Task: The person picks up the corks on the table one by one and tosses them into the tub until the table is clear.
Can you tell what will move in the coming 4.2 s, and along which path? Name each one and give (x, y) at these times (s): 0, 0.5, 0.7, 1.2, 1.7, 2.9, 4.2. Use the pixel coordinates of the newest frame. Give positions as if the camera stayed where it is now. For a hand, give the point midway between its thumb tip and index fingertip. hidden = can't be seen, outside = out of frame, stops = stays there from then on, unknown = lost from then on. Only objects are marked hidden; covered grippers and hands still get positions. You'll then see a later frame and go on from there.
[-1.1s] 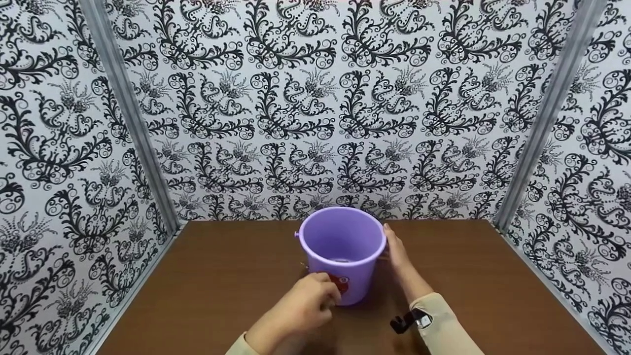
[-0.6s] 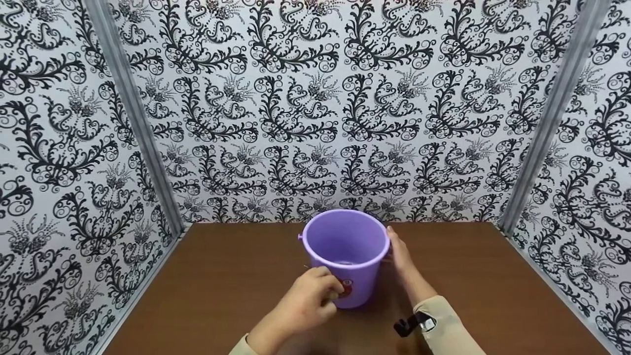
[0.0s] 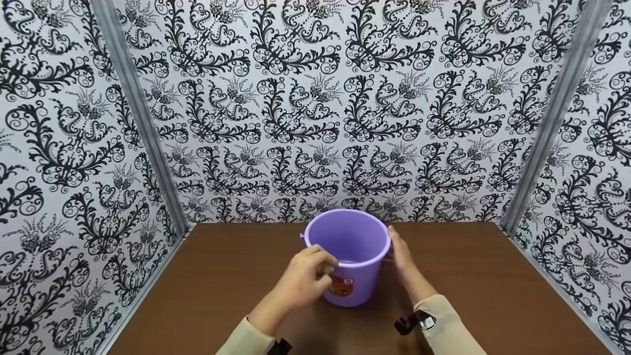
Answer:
thin wire handle of the purple bucket: (336, 269) (335, 250) (334, 240) (329, 232) (334, 231) (350, 225) (350, 223)
left hand: (332, 273) (334, 255) (334, 246) (330, 238) (334, 238) (349, 233) (351, 231)

